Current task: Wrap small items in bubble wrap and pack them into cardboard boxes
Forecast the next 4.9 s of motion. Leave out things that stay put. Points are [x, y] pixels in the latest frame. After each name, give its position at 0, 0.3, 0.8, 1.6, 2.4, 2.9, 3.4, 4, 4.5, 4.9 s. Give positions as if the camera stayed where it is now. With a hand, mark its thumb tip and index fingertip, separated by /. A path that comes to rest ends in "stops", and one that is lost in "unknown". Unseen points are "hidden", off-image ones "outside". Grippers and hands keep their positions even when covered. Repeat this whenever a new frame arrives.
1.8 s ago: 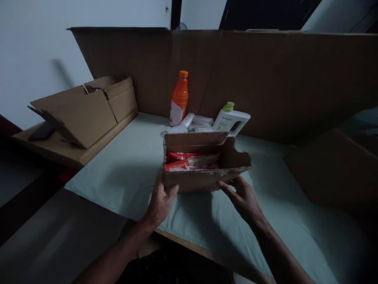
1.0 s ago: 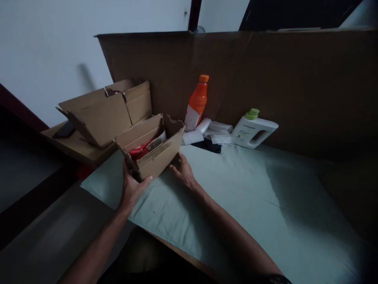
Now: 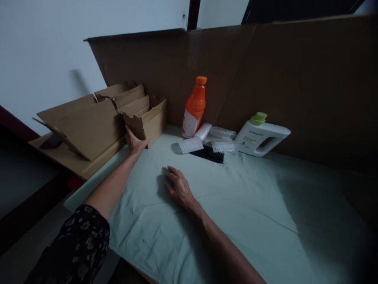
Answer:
cardboard box with bagged snack: outside outside outside outside [226, 221] [240, 221] [246, 182] [244, 183] [246, 198] [246, 198]
small bubble wrap sheet: [191, 145] [191, 145] [191, 145] [191, 145] [191, 145] [191, 145] [191, 145] [163, 161] [191, 242] [226, 277]
left hand: [148, 140]/[126, 126] [148, 136]/[127, 124] [153, 146]/[136, 137] [196, 220]/[195, 204] [199, 259]/[187, 212] [198, 251]/[191, 225] [184, 174]/[186, 157] [158, 168]/[157, 172] [161, 245]/[165, 239] [180, 232]/[181, 216]
right hand: [167, 184]/[163, 178] [166, 183]/[162, 178] [165, 183]/[161, 181] [322, 242]/[319, 233] unknown

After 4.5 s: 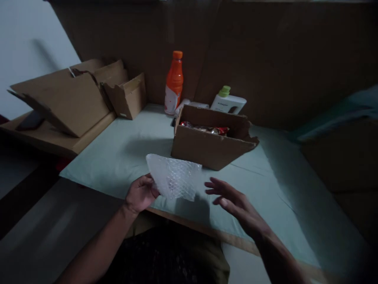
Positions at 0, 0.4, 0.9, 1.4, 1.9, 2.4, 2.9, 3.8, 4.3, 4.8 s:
cardboard box with bagged snack: [210, 139] [210, 139] [210, 139] [210, 139] [210, 139] [210, 139] [210, 139] [210, 139] [211, 134] [211, 128]
small bubble wrap sheet: [174, 177] [197, 193] [190, 203] [189, 194] [187, 191] [186, 190] [183, 194] [207, 201] [244, 136] [230, 148]
left hand: [154, 180]/[156, 177] [166, 170]/[168, 167] [165, 217]/[185, 204] [176, 207]/[179, 186] [176, 212]/[185, 206] [178, 201]/[182, 192] [175, 195]/[176, 186] [180, 178]/[181, 154] [177, 148]/[192, 144] [180, 145]/[193, 131]
right hand: [218, 193]/[210, 178] [213, 202]/[214, 186] [203, 236]/[193, 222] [204, 235]/[202, 220] [196, 216]/[187, 211] [194, 210]/[189, 204] [189, 210]/[186, 201] [216, 206]/[211, 203] [260, 121]/[261, 126] [240, 141]/[234, 140]

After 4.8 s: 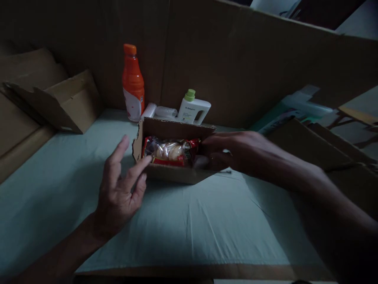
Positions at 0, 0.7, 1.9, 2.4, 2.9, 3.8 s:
cardboard box with bagged snack: [176, 151] [215, 164] outside [27, 144] hidden hidden
small bubble wrap sheet: [201, 162] [241, 172] hidden hidden hidden hidden
cardboard box with white and purple packs: [348, 221] [348, 221] [348, 221] [348, 221] [348, 221] [294, 238]
left hand: [140, 176]/[153, 159] [178, 201]/[167, 170] [39, 180]/outside unknown
right hand: [210, 157]/[204, 155] [231, 187]/[232, 183] [60, 174]/[57, 153] [83, 247]/[79, 232] [274, 204]/[270, 194] [318, 260]/[304, 262]

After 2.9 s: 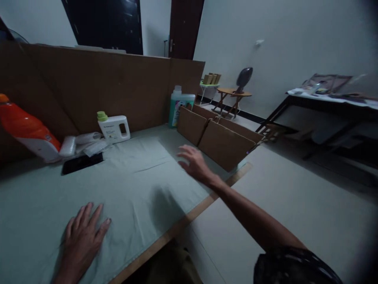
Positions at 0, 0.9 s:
cardboard box with white and purple packs: [228, 145] [169, 172]
left hand: [102, 219]/[99, 205] [100, 220]/[90, 204]
right hand: [179, 162]/[176, 157] [178, 178]/[179, 184]

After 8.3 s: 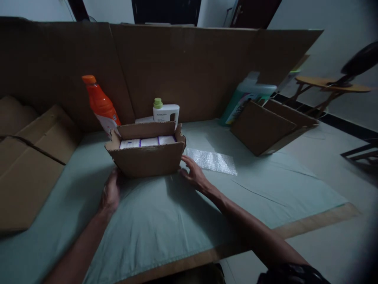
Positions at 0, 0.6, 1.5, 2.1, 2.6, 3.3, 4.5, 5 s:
long bubble wrap sheet: [211, 162] [203, 184] [156, 202] [156, 202] [157, 201] [153, 204] [140, 135] [147, 139]
right hand: [179, 169]/[177, 156] [191, 191]/[182, 191] [174, 168]/[173, 157] [173, 169]/[173, 155] [154, 203]/[145, 191] [176, 190]/[175, 184] [178, 139]/[171, 128] [167, 133]/[170, 131]

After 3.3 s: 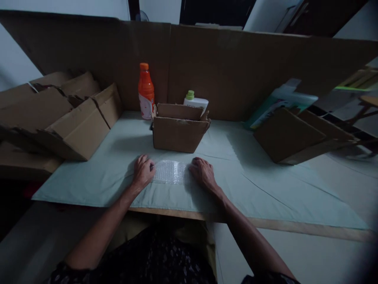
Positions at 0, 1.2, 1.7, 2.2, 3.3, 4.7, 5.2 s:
cardboard box with white and purple packs: [179, 129] [179, 129] [179, 129] [179, 129] [135, 139] hidden [119, 107]
long bubble wrap sheet: [172, 172] [187, 107] [181, 119] [182, 119] [131, 132] hidden [120, 92]
left hand: [153, 167]/[154, 166] [155, 115]/[160, 109] [160, 120]/[162, 118] [160, 110]/[161, 112] [128, 167]/[114, 153] unknown
right hand: [192, 168]/[192, 164] [211, 117]/[206, 109] [197, 119]/[200, 118] [213, 113]/[209, 115] [155, 135]/[157, 126] [139, 151]/[136, 139] [139, 150]/[134, 144]

